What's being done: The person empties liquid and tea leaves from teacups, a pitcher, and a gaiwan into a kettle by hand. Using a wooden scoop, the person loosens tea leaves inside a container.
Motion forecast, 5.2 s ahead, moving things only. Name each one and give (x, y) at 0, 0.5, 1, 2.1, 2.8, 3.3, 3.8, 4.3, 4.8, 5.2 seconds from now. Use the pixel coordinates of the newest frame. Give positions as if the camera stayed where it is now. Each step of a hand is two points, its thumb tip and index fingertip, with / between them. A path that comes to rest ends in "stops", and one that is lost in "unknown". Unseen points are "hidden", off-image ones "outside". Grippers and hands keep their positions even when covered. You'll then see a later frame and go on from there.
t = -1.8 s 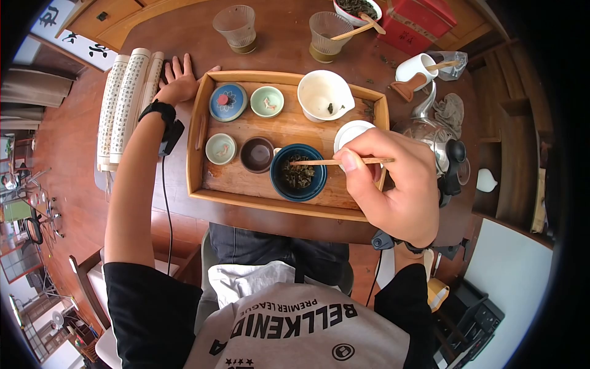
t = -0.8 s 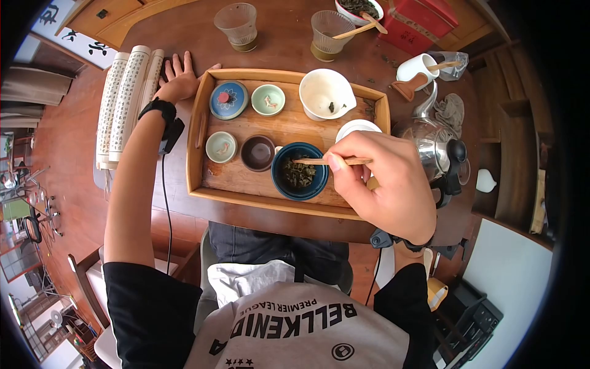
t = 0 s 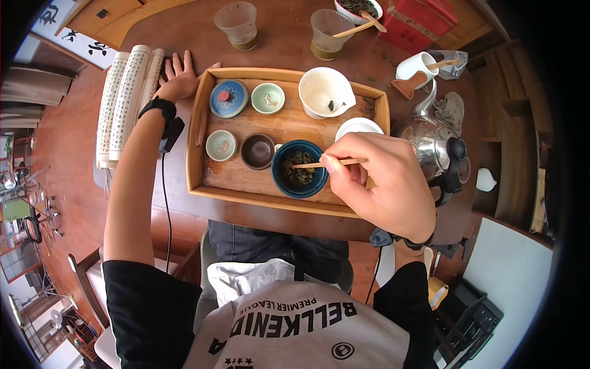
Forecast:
wooden tea scoop: (328, 163) (330, 171) (342, 174) (330, 174) (343, 161) (335, 154) (329, 170) (337, 164) (322, 159) (318, 166)
right hand: (330, 164)/(335, 161) (331, 175)/(341, 168) (347, 170)/(352, 170) (333, 173)/(338, 172) (350, 151)/(350, 150) (347, 145)/(342, 147) (333, 180)/(335, 167) (336, 176)/(339, 159) (315, 168)/(329, 155) (312, 176)/(321, 163)

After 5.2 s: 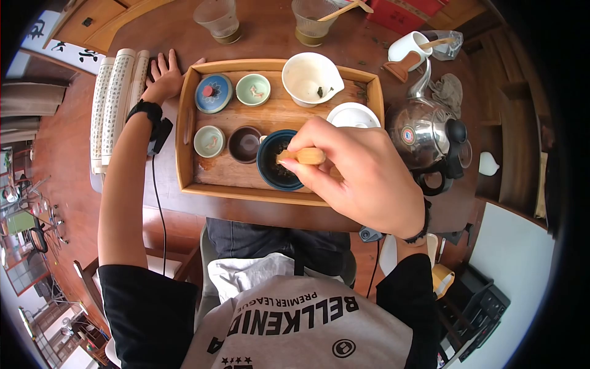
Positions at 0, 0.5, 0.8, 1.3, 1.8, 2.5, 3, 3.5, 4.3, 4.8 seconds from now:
wooden tea scoop: (300, 156) (310, 155) (300, 153) (323, 140) (325, 135) (327, 140) (318, 146) (322, 147) (315, 155) (321, 153)
right hand: (294, 167)/(303, 153) (303, 163)/(311, 153) (294, 162)/(301, 151) (322, 148)/(323, 139) (320, 141)/(324, 136) (324, 145)/(330, 139) (311, 154)/(323, 151) (311, 150)/(322, 150) (304, 159)/(314, 156) (307, 160)/(313, 155)

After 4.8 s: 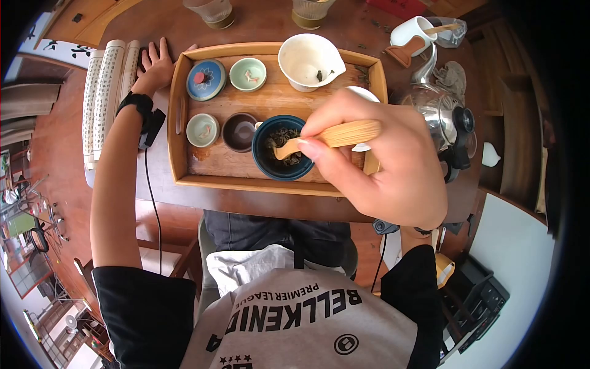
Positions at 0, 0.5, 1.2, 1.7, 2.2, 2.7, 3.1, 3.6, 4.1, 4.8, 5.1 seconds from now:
wooden tea scoop: (323, 139) (323, 142) (316, 137) (314, 133) (329, 125) (312, 119) (322, 118) (338, 136) (320, 150) (340, 131) (340, 126)
right hand: (306, 148)/(314, 142) (317, 149)/(312, 142) (309, 145)/(309, 138) (310, 137)/(304, 130) (322, 133)/(314, 125) (311, 129)/(304, 122) (322, 126)/(312, 119) (330, 140)/(323, 133) (315, 154)/(310, 149) (332, 135)/(328, 129) (332, 130)/(329, 123)

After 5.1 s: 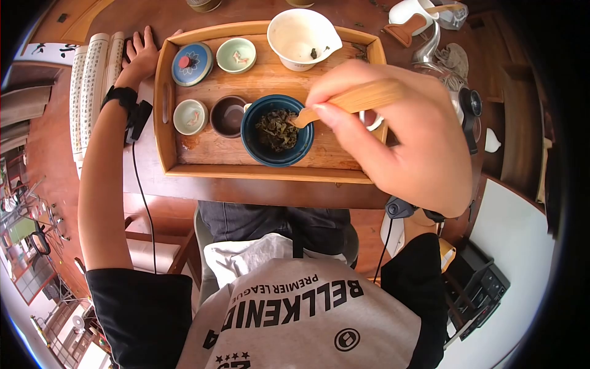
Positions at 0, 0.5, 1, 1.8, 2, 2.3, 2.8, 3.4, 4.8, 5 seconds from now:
wooden tea scoop: (339, 103) (335, 102) (331, 109) (298, 115) (306, 125) (305, 134) (326, 120) (318, 105) (331, 115) (326, 108)
right hand: (330, 108)/(326, 99) (324, 111)/(322, 102) (312, 121)/(316, 111) (289, 129)/(288, 114) (286, 137)/(288, 122) (287, 143)/(289, 130) (306, 126)/(313, 117) (304, 119)/(322, 114) (330, 123)/(319, 109) (324, 119)/(317, 106)

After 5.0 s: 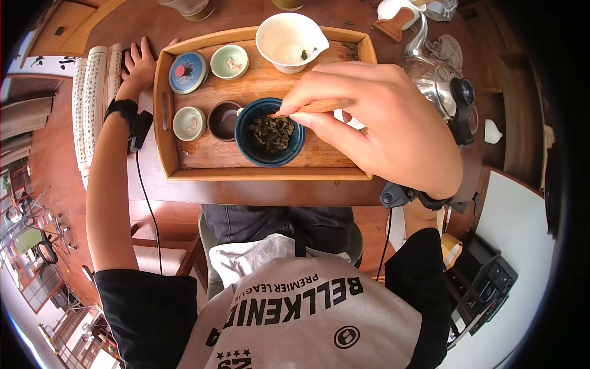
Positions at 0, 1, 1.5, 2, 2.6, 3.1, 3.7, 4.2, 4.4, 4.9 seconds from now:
wooden tea scoop: (310, 108) (317, 119) (317, 169) hidden hidden (266, 152) (270, 148) (262, 134) (236, 145) (225, 142)
right hand: (309, 118)/(301, 106) (287, 127)/(273, 144) (279, 187)/(301, 189) (291, 167)/(328, 184) (280, 143)/(320, 174) (367, 120)/(359, 187) (321, 64)/(358, 153) (277, 12)/(358, 132) (232, 56)/(299, 130) (212, 51)/(283, 122)

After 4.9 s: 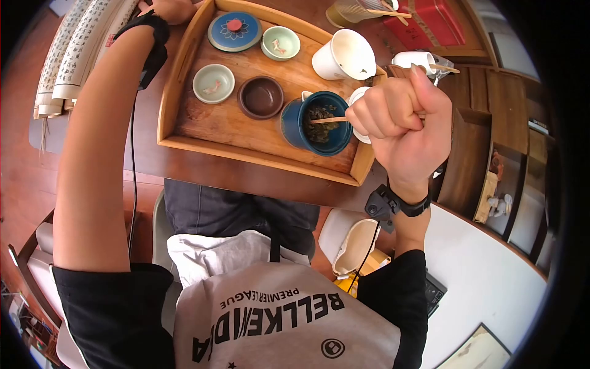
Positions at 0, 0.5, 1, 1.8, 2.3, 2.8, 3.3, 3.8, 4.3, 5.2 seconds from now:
wooden tea scoop: (352, 118) (349, 111) (348, 122) (353, 130) (349, 134) (365, 128) (386, 122) (411, 138) (417, 129) (405, 144)
right hand: (423, 67)/(423, 129) (415, 60)/(414, 118) (427, 71)/(422, 128) (414, 84)/(409, 131) (412, 100)/(404, 148) (413, 99)/(407, 145) (426, 116)/(416, 157) (399, 114)/(389, 127) (412, 114)/(395, 109) (397, 117)/(388, 132)

